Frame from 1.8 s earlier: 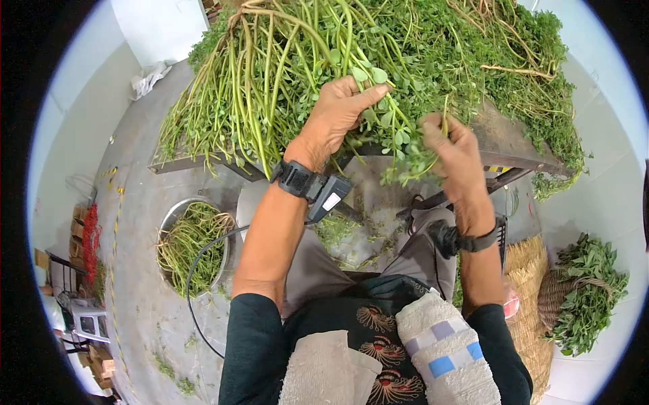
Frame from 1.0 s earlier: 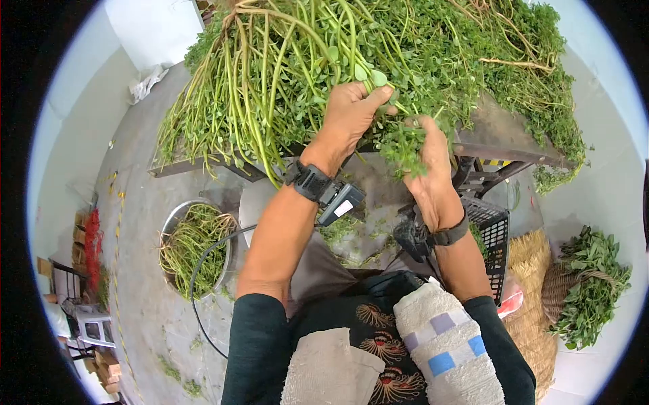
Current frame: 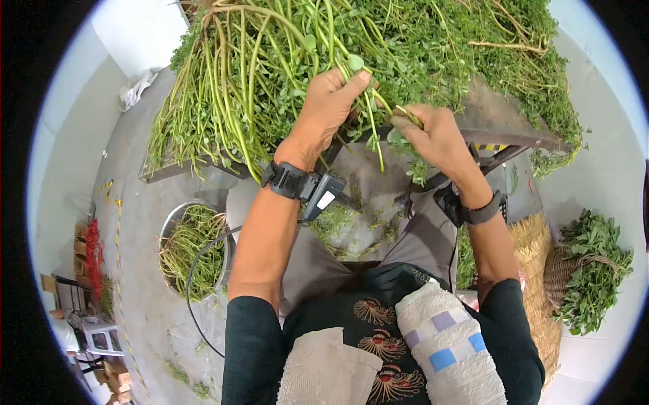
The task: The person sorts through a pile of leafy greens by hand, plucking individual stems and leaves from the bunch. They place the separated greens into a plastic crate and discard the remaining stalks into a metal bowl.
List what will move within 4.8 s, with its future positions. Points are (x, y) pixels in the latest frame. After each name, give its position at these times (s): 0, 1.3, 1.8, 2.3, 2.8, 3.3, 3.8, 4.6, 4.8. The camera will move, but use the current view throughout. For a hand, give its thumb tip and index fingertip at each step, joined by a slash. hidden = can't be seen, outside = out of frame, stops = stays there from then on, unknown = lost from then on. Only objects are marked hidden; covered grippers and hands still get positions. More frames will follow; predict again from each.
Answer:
rooted bunch of long green stalks: (279, 63) (290, 88) (269, 58) (254, 52) (248, 49) (238, 48) (235, 49) (227, 59) (227, 60)
left hand: (371, 75)/(374, 90) (359, 87)/(360, 98) (339, 81)/(344, 87) (318, 67)/(322, 81) (289, 74)/(289, 104) (268, 81)/(266, 114) (258, 86)/(256, 117) (251, 92)/(251, 124) (252, 92)/(251, 124)
right hand: (401, 121)/(406, 123) (483, 193)/(481, 188) (457, 119)/(450, 116) (385, 21)/(381, 18) (308, 54)/(311, 47) (311, 29)/(297, 22) (306, 44)/(290, 35) (307, 76)/(312, 65) (314, 72)/(310, 67)

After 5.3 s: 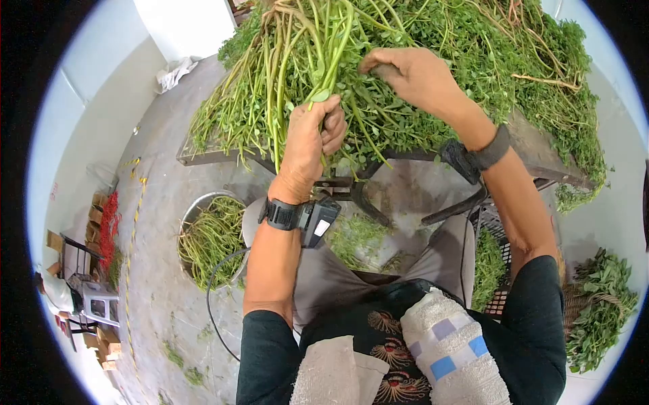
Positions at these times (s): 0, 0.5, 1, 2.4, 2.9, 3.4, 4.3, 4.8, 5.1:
rooted bunch of long green stalks: (302, 61) (303, 58) (304, 58) (310, 63) (315, 65) (322, 68) (329, 71) (329, 75) (324, 74)
handful of leafy sprigs: hidden hidden hidden hidden hidden (430, 141) (443, 155) (446, 169) (486, 180)
left hand: (330, 94)/(325, 125) (332, 96)/(325, 124) (326, 91)/(321, 125) (360, 95)/(340, 119) (364, 90)/(357, 118) (383, 98)/(384, 113) (392, 96)/(397, 115) (397, 96)/(400, 114) (389, 96)/(393, 118)
right hand: (385, 79)/(370, 75) (366, 118)/(366, 113) (375, 71)/(369, 64) (391, 38)/(399, 34) (409, 113)/(411, 103) (410, 130)/(414, 133) (419, 135)/(409, 130) (437, 121)/(433, 138) (493, 134)/(482, 147)

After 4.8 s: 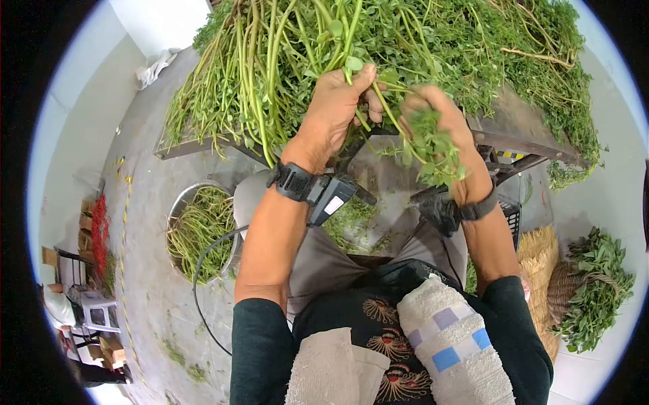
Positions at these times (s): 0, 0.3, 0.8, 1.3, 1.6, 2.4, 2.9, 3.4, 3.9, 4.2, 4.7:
rooted bunch of long green stalks: (299, 49) (294, 48) (299, 50) (277, 43) (278, 39) (277, 46) (288, 40) (291, 42) (316, 27) (316, 27) (294, 35)
handful of leafy sprigs: (434, 144) (479, 155) (384, 177) (437, 134) (358, 128) (350, 138) (350, 144) (431, 101) (441, 105) (456, 109) (481, 118)
left hand: (376, 66)/(380, 86) (367, 67)/(372, 90) (365, 74)/(366, 88) (322, 61)/(323, 87) (329, 65)/(316, 87) (331, 75)/(333, 92) (342, 69)/(344, 78) (354, 76)/(350, 86) (450, 73)/(426, 50) (547, 138)/(515, 64) outside
right hand: (421, 91)/(418, 111) (486, 104)/(473, 119) (371, 153)/(368, 154) (438, 100)/(428, 102) (362, 116)/(367, 110) (351, 111)/(360, 116) (354, 134)/(358, 133) (420, 72)/(425, 66) (439, 70)/(434, 76) (497, 79)/(485, 83) (501, 90)/(490, 100)

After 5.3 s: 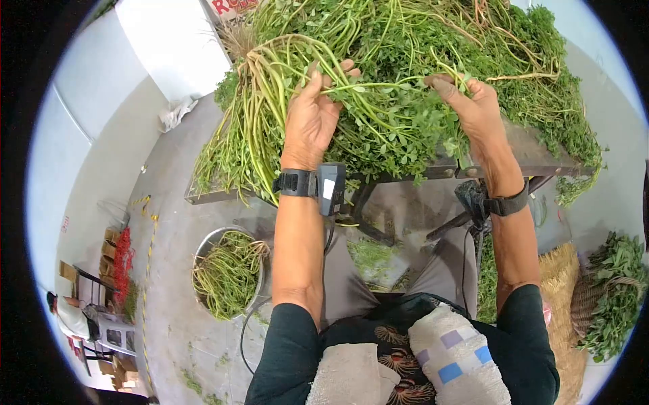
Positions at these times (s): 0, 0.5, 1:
handful of leafy sprigs: (442, 116) (412, 130) (463, 109)
left hand: (316, 70)/(329, 58) (311, 79)/(327, 70) (317, 81)/(332, 74)
right hand: (435, 83)/(429, 78) (390, 109)/(395, 98) (479, 56)/(468, 67)

